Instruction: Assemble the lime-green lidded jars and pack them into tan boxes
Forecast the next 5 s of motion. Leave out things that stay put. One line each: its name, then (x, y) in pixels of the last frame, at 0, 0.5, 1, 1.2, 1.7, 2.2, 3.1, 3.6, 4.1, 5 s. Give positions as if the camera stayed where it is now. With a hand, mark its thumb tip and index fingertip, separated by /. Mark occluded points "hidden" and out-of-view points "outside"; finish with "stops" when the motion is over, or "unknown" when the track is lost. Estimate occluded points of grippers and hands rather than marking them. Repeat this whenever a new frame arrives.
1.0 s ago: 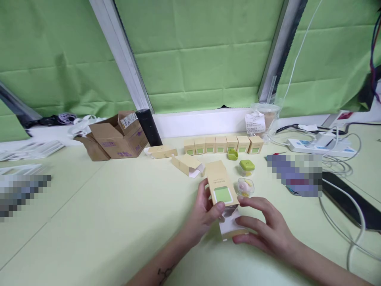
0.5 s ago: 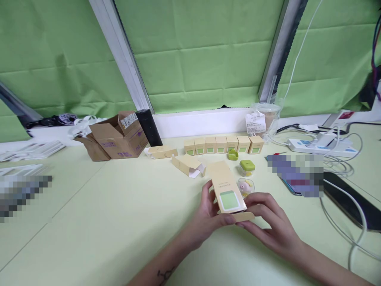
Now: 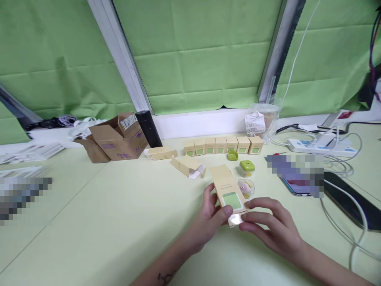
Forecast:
tan box with green label: (228, 195) (231, 200) (237, 207) (236, 208) (241, 212) (244, 219) (250, 151) (255, 152) stops
lime-green lid: (232, 156) (232, 156) (232, 156) (232, 156) (232, 156) (232, 156) (232, 156) (226, 157) (279, 188) (224, 180)
clear jar with pink contents: (246, 188) (246, 188) (246, 188) (246, 188) (246, 188) (246, 188) (246, 188) (246, 188) (258, 191) (243, 210)
left hand: (229, 206)/(222, 184) (235, 219)/(225, 187) (233, 227)/(235, 201) (235, 230)/(250, 219) (231, 228)/(239, 205) (233, 236)/(248, 209) (221, 203)/(216, 192) (228, 212)/(225, 201) (255, 199)/(255, 191) (225, 186)/(212, 169)
right hand: (246, 219)/(245, 218) (237, 218)/(242, 185) (250, 215)/(246, 197) (250, 214)/(241, 199) (251, 206)/(241, 198) (244, 203)/(236, 199) (248, 154)/(245, 147) (223, 155)/(222, 154) (267, 174)/(262, 179) (235, 204)/(232, 201)

